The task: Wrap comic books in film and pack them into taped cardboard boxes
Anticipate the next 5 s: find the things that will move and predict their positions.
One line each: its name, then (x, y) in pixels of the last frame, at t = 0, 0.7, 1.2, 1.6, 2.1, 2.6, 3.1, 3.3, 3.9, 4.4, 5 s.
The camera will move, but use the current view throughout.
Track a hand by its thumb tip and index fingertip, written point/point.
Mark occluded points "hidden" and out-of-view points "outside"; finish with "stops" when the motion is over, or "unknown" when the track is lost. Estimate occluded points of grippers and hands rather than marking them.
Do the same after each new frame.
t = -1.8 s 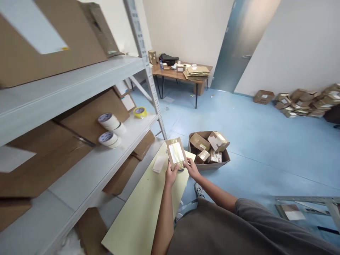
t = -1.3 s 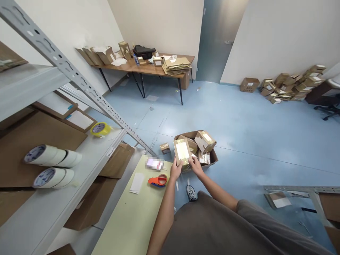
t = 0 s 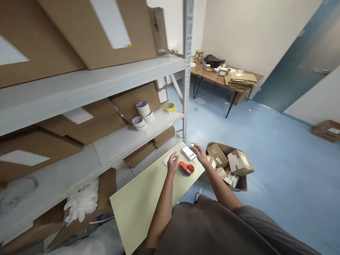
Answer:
orange and blue tape dispenser: (186, 168) (184, 167) (186, 168) (184, 166) (175, 167) (152, 177) (132, 178) (130, 171) (125, 144) stops
left hand: (178, 154)/(177, 151) (163, 180)/(162, 176) (173, 188)/(171, 185) (174, 185)/(171, 182) (161, 174)/(159, 166) (133, 181)/(139, 181) (106, 202)/(101, 190) (98, 208)/(78, 202) (110, 206)/(109, 196) (122, 236)/(114, 227) outside
right hand: (194, 148)/(192, 145) (181, 168)/(182, 163) (186, 175)/(187, 172) (187, 172)/(187, 171) (179, 175)/(180, 172) (156, 184)/(158, 179) (128, 190)/(132, 185) (129, 179)/(131, 175) (129, 147)/(124, 142) (115, 199)/(111, 188) outside

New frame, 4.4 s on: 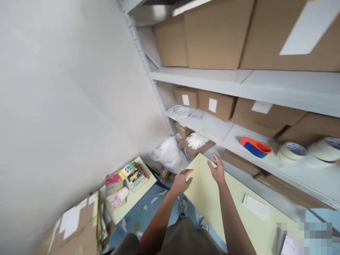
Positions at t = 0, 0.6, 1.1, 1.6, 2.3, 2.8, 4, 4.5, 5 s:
small yellow and green comic book: (127, 170) (127, 170) (127, 170) (126, 175) (127, 177) (161, 172) (219, 181) (210, 167) (208, 162)
left hand: (191, 177)/(195, 169) (145, 182)/(145, 173) (118, 184)/(119, 178) (120, 183)/(122, 182) (120, 182)/(124, 182) (157, 176)/(159, 175) (212, 176)/(212, 171) (206, 167)/(212, 165) (207, 168)/(212, 165)
right hand: (209, 161)/(213, 153) (158, 172)/(158, 166) (130, 174)/(131, 168) (131, 183)/(129, 178) (131, 174)/(135, 170) (163, 176)/(167, 173) (219, 187)/(221, 185) (213, 177)/(219, 174) (203, 171)/(207, 167)

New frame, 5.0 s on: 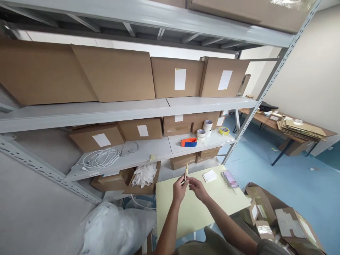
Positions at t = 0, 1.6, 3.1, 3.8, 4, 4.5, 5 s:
orange and blue tape dispenser: (189, 142) (189, 142) (189, 142) (189, 142) (189, 142) (190, 144) (196, 175)
small yellow and green comic book: (186, 174) (192, 183) (165, 193) stops
left hand: (188, 180)/(187, 175) (190, 185)/(187, 180) (166, 202)/(164, 197) (181, 179)/(179, 176) (183, 181)/(180, 178) (179, 188)/(176, 185) (179, 196)/(178, 192)
right hand: (188, 185)/(187, 179) (198, 185)/(198, 185) (170, 196)/(171, 194) (198, 169)/(196, 165) (195, 153)/(194, 146) (193, 148)/(192, 146) (200, 180)/(199, 179)

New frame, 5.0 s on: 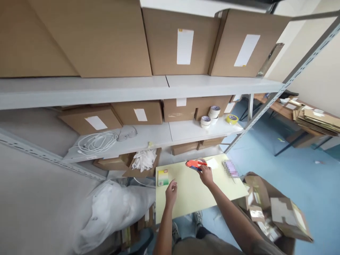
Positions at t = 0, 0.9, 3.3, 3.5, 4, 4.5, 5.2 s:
orange and blue tape dispenser: (195, 164) (222, 184) hidden hidden hidden hidden hidden
large clear plastic bag of film sheets: (114, 210) (114, 210) (109, 214) (109, 214) (118, 211) (121, 221) (125, 221)
left hand: (177, 185)/(176, 180) (193, 196)/(190, 191) (89, 246)/(94, 238) (90, 246)/(92, 240) (116, 237)/(113, 227) (119, 249)/(121, 246) (122, 246)/(126, 243)
right hand: (199, 169)/(199, 169) (222, 186)/(221, 181) (96, 241)/(91, 240) (105, 225)/(102, 225) (117, 208)/(118, 202) (112, 217)/(113, 210) (114, 226)/(114, 210)

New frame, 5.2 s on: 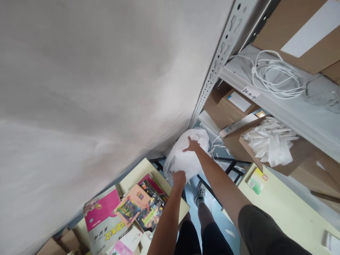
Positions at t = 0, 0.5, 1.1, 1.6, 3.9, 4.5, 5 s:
white translucent film sheet: hidden hidden hidden hidden (169, 148) (137, 159) (180, 167)
large clear plastic bag of film sheets: (186, 155) (188, 153) (187, 159) (186, 157) (179, 155) (178, 163) (183, 161)
left hand: (182, 175)/(184, 176) (185, 174)/(186, 175) (184, 178)/(186, 179) (182, 179)/(184, 179) (165, 154)/(164, 155) (131, 189)/(136, 179) (175, 196)/(177, 183)
right hand: (183, 153)/(187, 141) (183, 144)/(189, 134) (187, 154)/(185, 146) unknown

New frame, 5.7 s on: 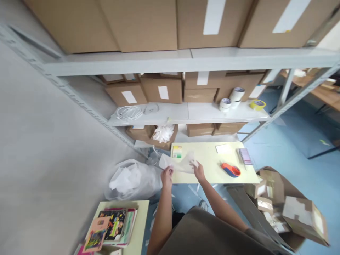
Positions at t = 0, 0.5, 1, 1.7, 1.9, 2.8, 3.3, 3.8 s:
small yellow and green comic book: (177, 151) (177, 151) (177, 151) (177, 151) (177, 151) (177, 150) (174, 150) (186, 162)
white translucent film sheet: (178, 164) (196, 163) (192, 169) (201, 166) stops
left hand: (170, 166)/(169, 166) (177, 167)/(173, 165) (193, 178)/(192, 172) (200, 172)/(200, 167) (195, 171)/(196, 165) (174, 161)/(173, 155) (170, 154)/(170, 153) unknown
right hand: (192, 164)/(190, 162) (215, 165)/(216, 166) unknown

